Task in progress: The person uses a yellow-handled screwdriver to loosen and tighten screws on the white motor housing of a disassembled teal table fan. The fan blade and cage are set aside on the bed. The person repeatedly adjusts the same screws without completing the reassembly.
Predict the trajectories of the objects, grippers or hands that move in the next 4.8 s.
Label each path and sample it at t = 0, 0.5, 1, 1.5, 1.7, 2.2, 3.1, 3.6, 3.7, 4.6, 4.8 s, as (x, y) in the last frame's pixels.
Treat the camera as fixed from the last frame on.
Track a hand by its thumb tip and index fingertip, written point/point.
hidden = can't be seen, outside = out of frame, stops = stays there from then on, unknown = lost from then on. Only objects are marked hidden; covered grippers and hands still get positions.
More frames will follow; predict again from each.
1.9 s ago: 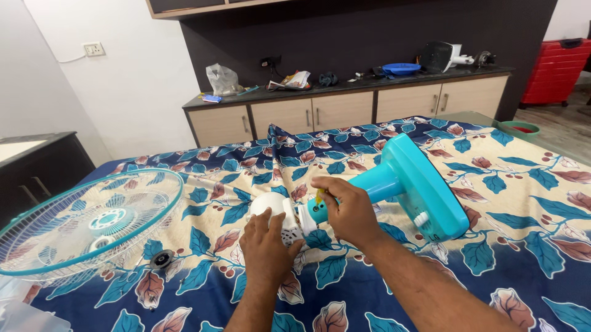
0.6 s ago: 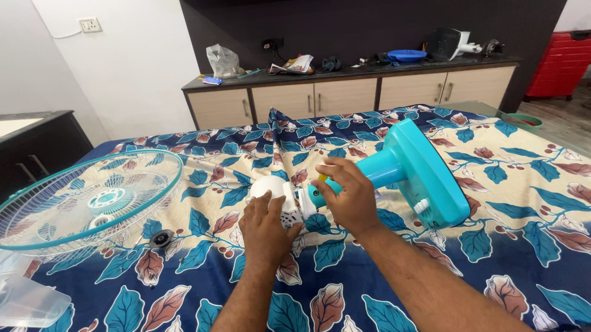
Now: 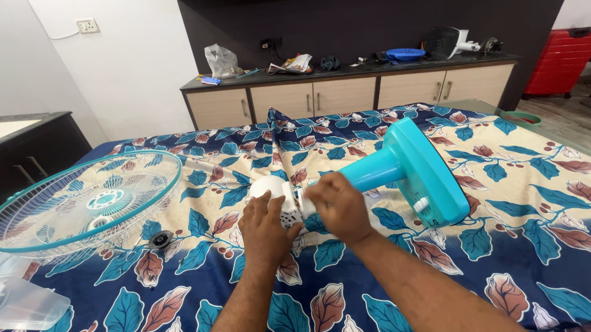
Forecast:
yellow-handled screwdriver: (322, 181) (323, 183) (322, 181) (317, 184) (319, 179) (376, 198) (381, 243) stops
teal table fan body with white motor: (369, 172) (371, 172) (373, 171) (372, 172) (372, 171) (358, 179) stops
left hand: (300, 226)/(280, 197) (300, 227)/(281, 198) (300, 227)/(281, 198) (300, 228)/(281, 198) (301, 227)/(282, 197) (302, 228)/(280, 196) (321, 208)/(324, 200) (320, 209)/(323, 200) (318, 209)/(323, 201) stops
right hand: (311, 198)/(307, 193) (313, 182)/(310, 172) (321, 179)/(314, 165) (313, 185)/(304, 166) (309, 188)/(307, 168) (378, 183)/(372, 180) (372, 219)/(369, 213) stops

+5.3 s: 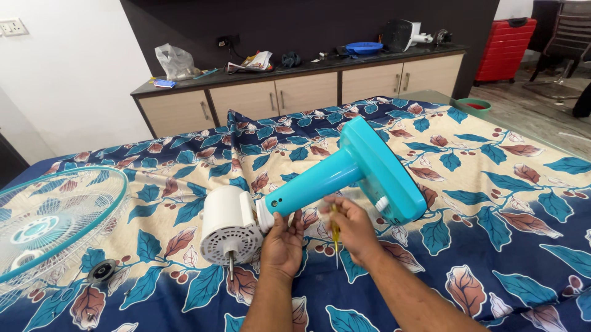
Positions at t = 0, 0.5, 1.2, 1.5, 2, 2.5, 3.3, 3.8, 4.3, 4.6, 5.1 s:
yellow-handled screwdriver: (335, 232) (290, 184) (280, 194) (281, 189) (286, 189) (280, 190) (282, 192) (286, 190) (289, 196) (280, 193) (280, 192)
teal table fan body with white motor: (320, 182) (335, 171) (334, 173) (333, 172) (333, 173) (333, 173) (332, 172) (334, 171) (329, 174) stops
right hand: (331, 212)/(324, 201) (280, 183)/(288, 172) (269, 195)/(268, 184) (274, 191)/(270, 176) (282, 192)/(286, 176) (280, 196)/(279, 180) (280, 190)/(281, 177) (286, 190)/(287, 175) (277, 201)/(286, 189) (280, 194)/(275, 173) (280, 197)/(274, 183)

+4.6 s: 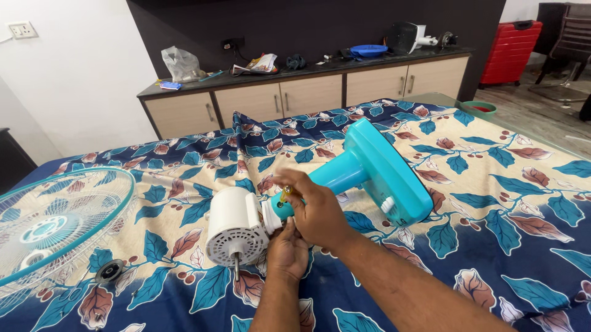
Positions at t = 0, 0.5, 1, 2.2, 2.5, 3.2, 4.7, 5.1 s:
yellow-handled screwdriver: (284, 196) (285, 195) (317, 199) (327, 233) (306, 205) (290, 191) stops
left hand: (290, 219)/(294, 210) (289, 220)/(293, 212) (288, 218)/(294, 209) (271, 214)/(293, 207) stops
right hand: (285, 196)/(280, 176) (285, 200)/(279, 185) (330, 192)/(330, 184) (333, 217)/(337, 210) (309, 199)/(319, 187) (284, 191)/(295, 179) (284, 193)/(284, 179) (287, 193)/(288, 180)

